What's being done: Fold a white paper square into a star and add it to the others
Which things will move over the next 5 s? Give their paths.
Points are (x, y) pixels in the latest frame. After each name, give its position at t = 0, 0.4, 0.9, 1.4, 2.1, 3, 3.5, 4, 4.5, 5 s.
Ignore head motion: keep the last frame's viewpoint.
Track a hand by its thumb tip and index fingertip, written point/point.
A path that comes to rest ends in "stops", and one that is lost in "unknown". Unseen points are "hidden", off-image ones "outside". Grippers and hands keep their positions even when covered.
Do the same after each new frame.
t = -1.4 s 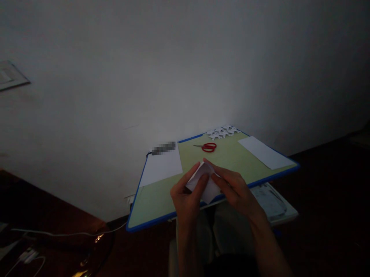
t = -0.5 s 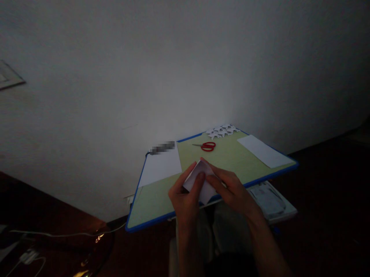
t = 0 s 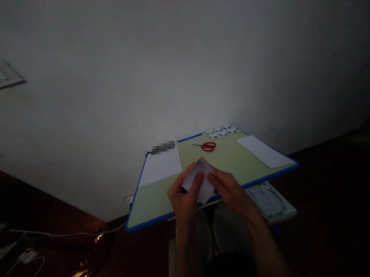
folded white paper: (199, 179) (200, 178) (199, 177) (204, 180) (207, 180) (216, 180) (218, 179) (213, 180) (219, 182) (217, 184)
left hand: (200, 173)/(194, 166) (202, 173)/(195, 165) (201, 171)/(192, 163) (191, 170)/(196, 166) (200, 175)/(199, 173) (206, 176)/(211, 170) (207, 177)/(214, 169) (204, 178)/(207, 167) (207, 179)/(208, 168) (204, 177)/(206, 174)
right hand: (207, 176)/(195, 167) (208, 174)/(195, 167) (206, 176)/(195, 162) (210, 172)/(199, 162) (212, 178)/(200, 164) (213, 179)/(217, 171) (217, 178)/(214, 167) (215, 179)/(210, 170) (215, 178)/(212, 170) (216, 179)/(207, 175)

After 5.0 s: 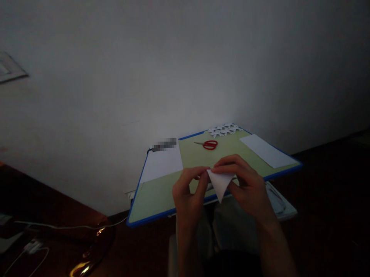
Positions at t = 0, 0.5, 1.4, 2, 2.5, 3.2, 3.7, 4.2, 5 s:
folded white paper: (220, 182) (220, 182) (222, 180) (221, 176) (221, 179) (219, 191) (215, 191) (216, 194) (215, 196)
left hand: (207, 174)/(209, 172) (206, 175)/(209, 172) (212, 180)/(210, 172) (211, 183)/(211, 178) (212, 180)/(213, 180) (213, 185)/(214, 187) (204, 180)/(203, 183) (213, 183)/(211, 188) (200, 178)/(197, 184)
right hand: (220, 177)/(211, 173) (221, 182)/(216, 176) (224, 180)/(217, 170) (222, 188)/(225, 182) (220, 184)/(220, 177) (217, 185)/(215, 185) (222, 187)/(224, 186) (215, 187)/(214, 187) (235, 180)/(228, 168)

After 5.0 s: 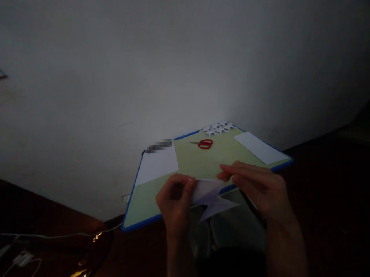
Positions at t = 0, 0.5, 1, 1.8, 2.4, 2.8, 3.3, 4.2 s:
folded white paper: (209, 197) (206, 194) (211, 177) (214, 178) (207, 178) (213, 189) (216, 192) (204, 189)
left hand: (194, 180)/(191, 185) (191, 178)/(188, 183) (200, 182)/(193, 172) (202, 183)/(202, 177) (198, 177)/(196, 178) (208, 189)/(210, 187) (211, 190)/(217, 189) (189, 176)/(191, 176)
right hand: (228, 180)/(221, 168) (216, 182)/(216, 181) (224, 166)/(226, 168) (217, 177)/(216, 180) (210, 179)/(211, 178) (216, 181)/(218, 184) (213, 189)/(217, 194) (205, 181)/(205, 181)

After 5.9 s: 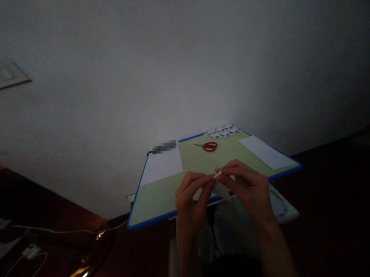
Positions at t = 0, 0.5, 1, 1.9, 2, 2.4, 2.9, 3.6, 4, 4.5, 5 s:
folded white paper: (220, 186) (219, 177) (218, 180) (229, 182) (230, 185) (221, 188) (217, 189) (220, 181) (221, 182) (222, 185) (221, 187)
left hand: (213, 183)/(217, 178) (210, 181)/(206, 179) (206, 181)/(204, 183) (215, 188)/(214, 189) (214, 188)/(213, 190) (208, 188)/(208, 192) (205, 187)/(205, 191) (210, 189)/(206, 177) (212, 185)/(215, 184) (219, 191)/(216, 189) (215, 192)/(212, 196)
right hand: (216, 177)/(218, 178) (227, 168)/(228, 169) (223, 179)/(227, 176) (216, 187)/(219, 187) (216, 190)/(219, 190) (226, 188)/(228, 189) (231, 186)/(235, 186) (237, 175)/(240, 178) (230, 185)/(228, 167) (233, 183)/(235, 184) (230, 185)/(231, 186)

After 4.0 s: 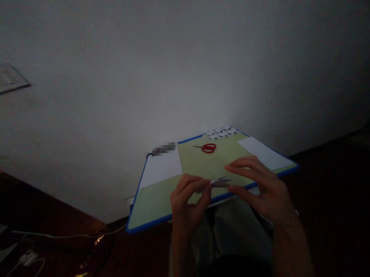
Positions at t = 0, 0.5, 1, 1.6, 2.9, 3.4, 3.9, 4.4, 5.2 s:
folded white paper: (219, 182) (219, 186) (218, 188) (216, 191) (220, 189) (232, 176) (219, 188) (214, 185) (210, 186)
left hand: (210, 186)/(213, 184) (216, 192)/(214, 190) (212, 193)/(210, 197) (223, 199)/(214, 188) (209, 196)/(210, 199) (186, 189)/(185, 193) (213, 194)/(212, 195) (203, 187)/(202, 192) (213, 184)/(207, 185)
right hand: (227, 186)/(225, 168) (230, 184)/(232, 184) (228, 186)/(228, 187) (226, 189)/(227, 189) (227, 187)/(226, 185) (241, 174)/(243, 173) (226, 186)/(225, 185) (222, 185)/(221, 181) (213, 181)/(207, 178)

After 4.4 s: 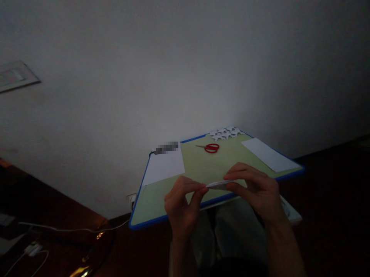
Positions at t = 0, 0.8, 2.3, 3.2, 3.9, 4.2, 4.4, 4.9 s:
folded white paper: (217, 185) (214, 186) (214, 197) (212, 190) (208, 185) (208, 183) (208, 178) (205, 178)
left hand: (206, 187)/(205, 191) (217, 185)/(211, 185) (209, 182)/(207, 196) (201, 173)/(201, 190) (194, 172)/(203, 179) (199, 175)/(197, 183) (198, 176)/(193, 181) (216, 183)/(203, 171)
right hand: (226, 185)/(225, 181) (217, 182)/(211, 178) (212, 187)/(215, 196) (212, 205)/(205, 178) (209, 192)/(209, 179) (210, 187)/(216, 181) (213, 179)/(218, 171) (213, 176)/(214, 173)

